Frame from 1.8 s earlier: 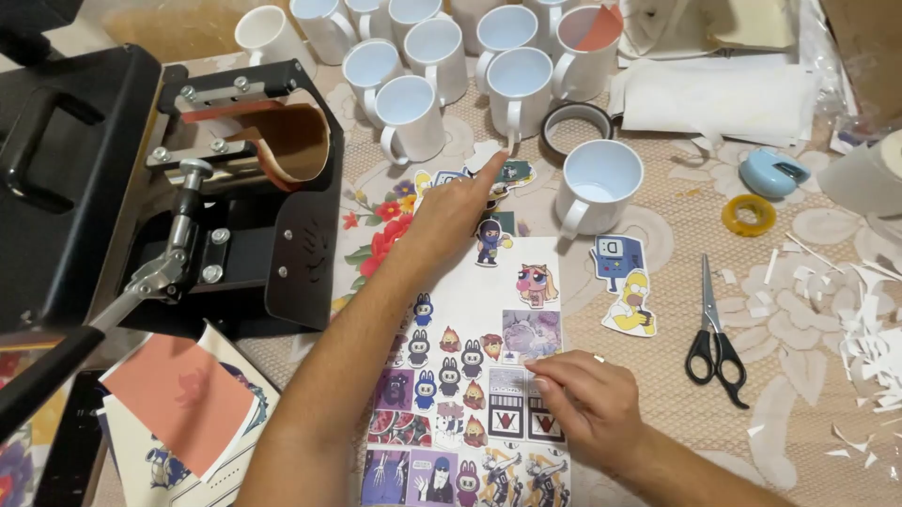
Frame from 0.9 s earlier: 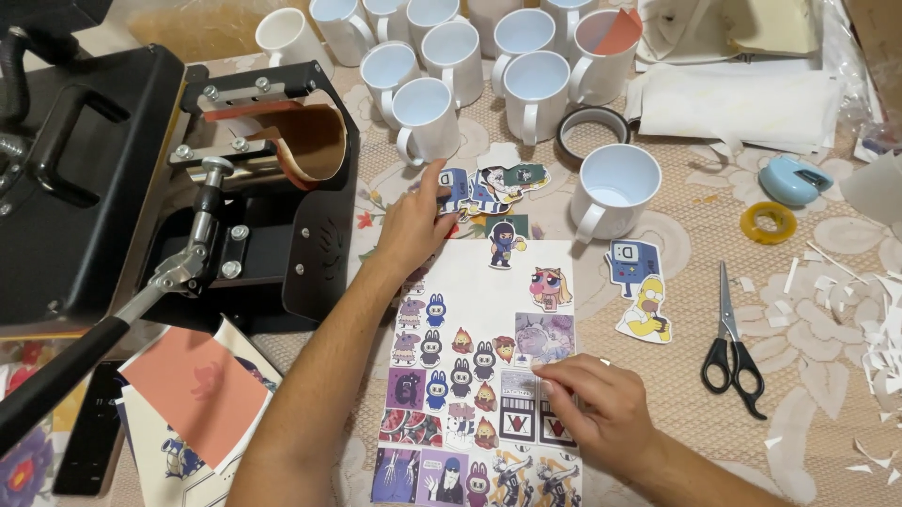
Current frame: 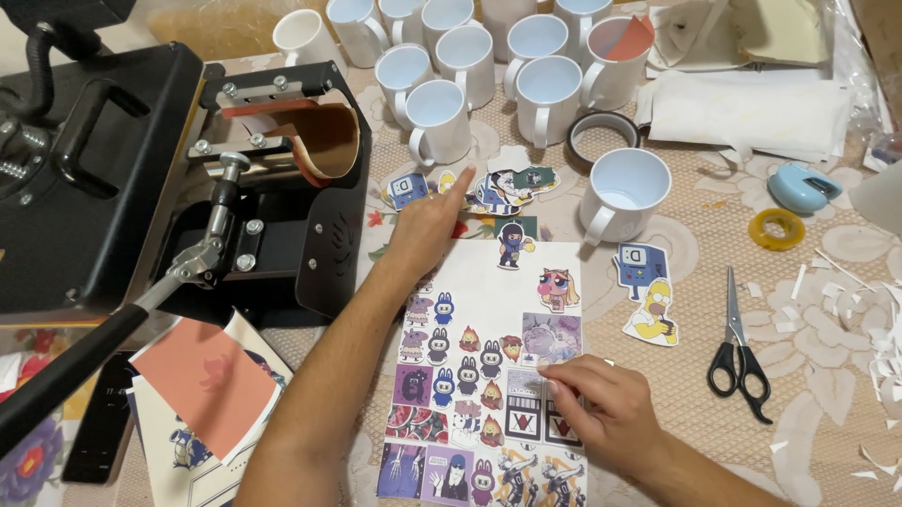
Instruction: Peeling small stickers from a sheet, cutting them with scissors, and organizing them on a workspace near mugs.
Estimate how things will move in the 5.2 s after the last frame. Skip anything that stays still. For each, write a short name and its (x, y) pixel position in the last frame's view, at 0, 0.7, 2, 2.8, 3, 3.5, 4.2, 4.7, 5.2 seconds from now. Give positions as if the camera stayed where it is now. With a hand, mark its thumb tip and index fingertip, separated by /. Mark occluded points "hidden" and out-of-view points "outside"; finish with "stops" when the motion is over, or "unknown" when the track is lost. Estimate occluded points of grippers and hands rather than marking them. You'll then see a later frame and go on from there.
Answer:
ninja sticker with yellow bag: (513, 245) (513, 245) (518, 368) (490, 297) (485, 293) (478, 295) (464, 392) (455, 395) (457, 397)
strip of white tape: hidden hidden (491, 304) (413, 268) (441, 276) hidden hidden hidden hidden
left hand: (437, 220)/(469, 168) (448, 213)/(442, 161) (498, 365)/(490, 312) (426, 331)/(409, 277) (437, 340)/(435, 291) (451, 348)/(454, 299) (439, 475)/(423, 473) (458, 492)/(438, 505) (441, 438)/(425, 454)
right hand: (556, 385)/(544, 374) (554, 384)/(542, 372) (510, 415)/(521, 386) (499, 291)/(494, 238) (484, 280)/(473, 231) (479, 283)/(471, 235) (459, 442)/(462, 414) (440, 447)/(445, 408) (456, 428)/(447, 410)

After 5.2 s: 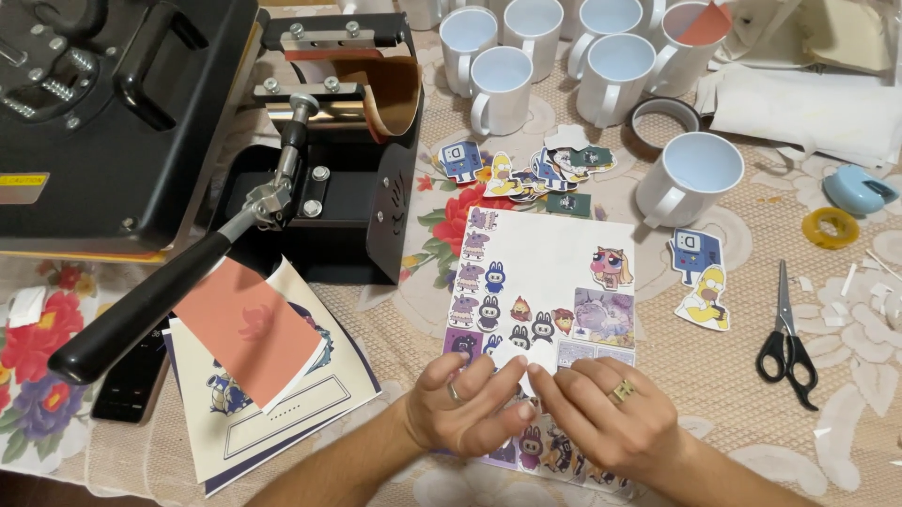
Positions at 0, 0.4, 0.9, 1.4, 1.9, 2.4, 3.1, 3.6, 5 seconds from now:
ninja sticker with yellow bag: (523, 361) (527, 339) (527, 260) (530, 256) (529, 255) (528, 257) (523, 260) (524, 268) (531, 278)
left hand: (523, 395)/(522, 405) (512, 347)/(464, 300) (504, 330)/(484, 263) (519, 332)/(504, 263) (523, 340)/(505, 267) (521, 340)/(502, 267) (521, 342)/(506, 267) (520, 340)/(503, 265) (476, 251)/(478, 241)
right hand: (547, 384)/(535, 367) (558, 347)/(543, 338) (537, 255)/(530, 216) (532, 253)/(522, 215) (530, 254)/(522, 215) (531, 254)/(523, 216) (528, 262)/(531, 218) (524, 268)/(534, 222) (769, 356)/(795, 372)

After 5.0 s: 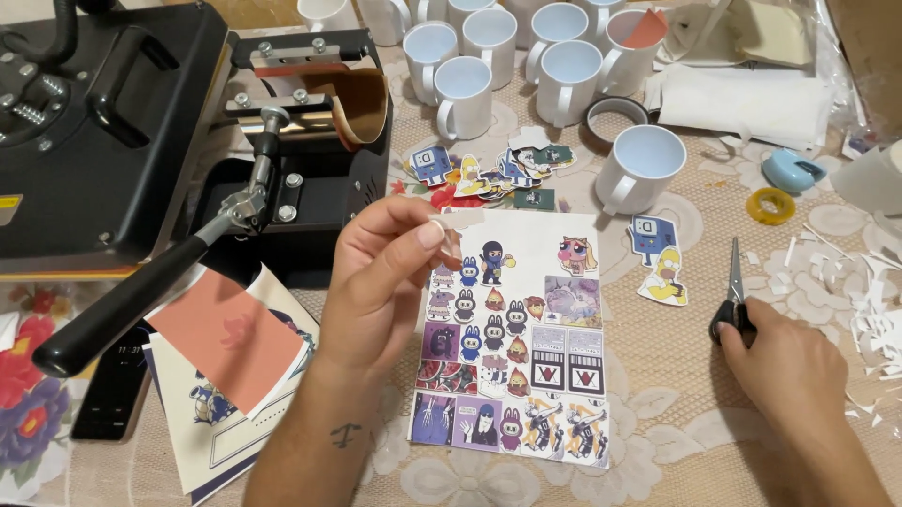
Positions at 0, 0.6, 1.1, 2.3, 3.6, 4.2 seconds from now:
black-handled scissors: (736, 301) (752, 297) (578, 383) (588, 351) (750, 292) (750, 292)
strip of white tape: (458, 220) (532, 257) (568, 295) (524, 208) (541, 227) (533, 236)
left hand: (435, 234)/(437, 225) (506, 268)/(507, 259) (546, 306)/(546, 298) (536, 285)/(518, 220) (557, 325)/(532, 238) (556, 333)/(520, 249)
right hand: (729, 330)/(754, 344) (696, 340)/(727, 281) (536, 423)/(556, 391) (618, 366)/(607, 335) (694, 282)/(687, 276) (581, 332)/(588, 329)

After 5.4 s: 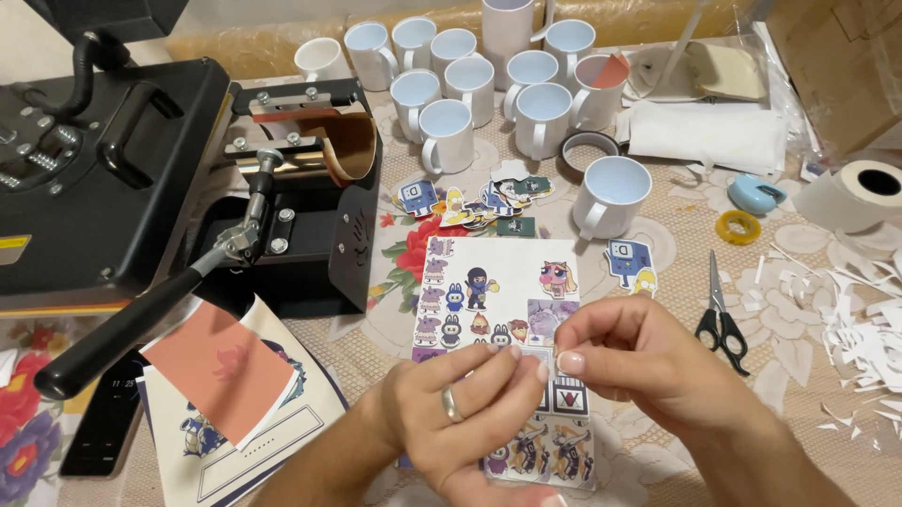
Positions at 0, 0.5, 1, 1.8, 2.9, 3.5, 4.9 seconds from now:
small snippet of tape: (543, 355) (544, 352) (553, 346) (545, 353) (554, 358) (543, 336) (532, 330)
left hand: (544, 491)/(560, 474) (553, 429)/(585, 483) (550, 383)/(524, 393) outside/(547, 393) (543, 367)/(462, 233) (533, 340)/(467, 225) (530, 334)/(465, 227)
right hand: (561, 361)/(564, 368) (556, 358)/(560, 366) (561, 357)/(565, 360) (562, 351)/(571, 361) (560, 358)/(568, 363) (557, 342)/(557, 343) (554, 324)/(552, 319)

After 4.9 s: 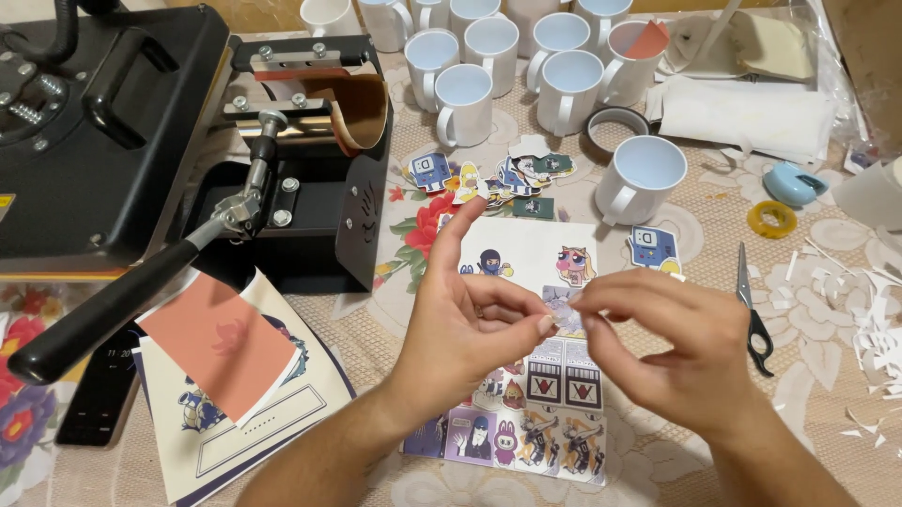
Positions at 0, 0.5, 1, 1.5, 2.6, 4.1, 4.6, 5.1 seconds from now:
strip of white tape: (482, 189) (491, 190) (483, 191) (481, 197) (480, 239) (461, 152) hidden hidden
small snippet of tape: (554, 318) (564, 331) (561, 326) (557, 313) (595, 284) hidden hidden hidden
Homer Simpson sticker: (468, 183) (468, 183) (468, 183) (468, 183) (468, 183) (468, 183) (460, 174) (450, 181)
left hand: (553, 324)/(484, 203) (561, 339)/(488, 204) (554, 330)/(479, 203) (545, 321)/(479, 212) (551, 324)/(479, 248) (459, 221)/(457, 159) (434, 195)/(456, 142) (505, 203)/(498, 134)
right hand: (579, 314)/(577, 308) (573, 336)/(580, 340) (574, 325)/(578, 329) (568, 337)/(567, 317) (591, 326)/(594, 292) (635, 326)/(626, 316) stops

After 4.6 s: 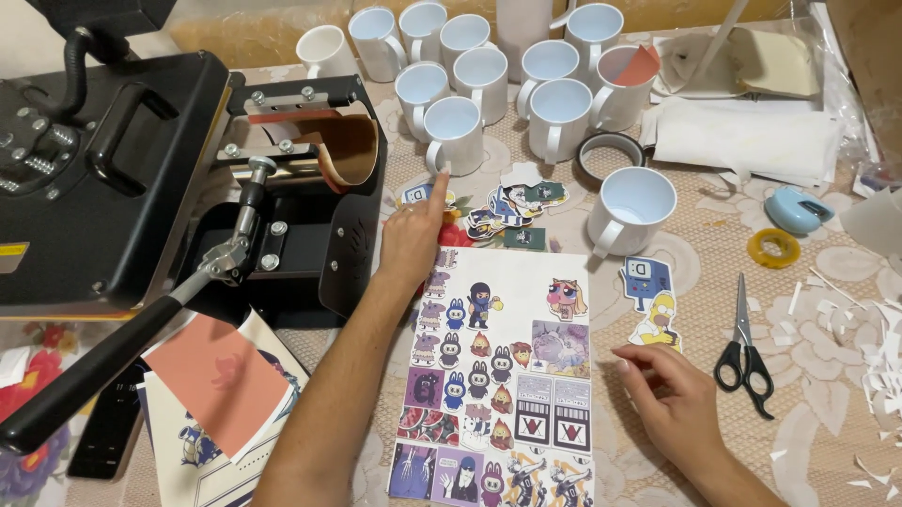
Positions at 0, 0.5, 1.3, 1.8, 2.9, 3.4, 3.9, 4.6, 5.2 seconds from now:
second ninja sticker: hidden hidden (492, 270) (526, 455) (516, 308) (517, 311) (511, 305) (478, 402) (478, 411)
left hand: (425, 224)/(444, 172) (495, 231)/(485, 163) (485, 284)/(462, 223) (518, 461)/(543, 377) (510, 386)/(493, 304) (440, 321)/(413, 273) (447, 321)/(410, 263) (461, 471)/(480, 435) outside/(478, 438)
right hand: (621, 366)/(615, 354) (618, 367)/(611, 354) (609, 378)/(602, 359) (561, 477)/(552, 471) (512, 302)/(492, 247) (513, 305)/(493, 251) (509, 302)/(493, 235) (530, 445)/(512, 431) (508, 436)/(497, 431)

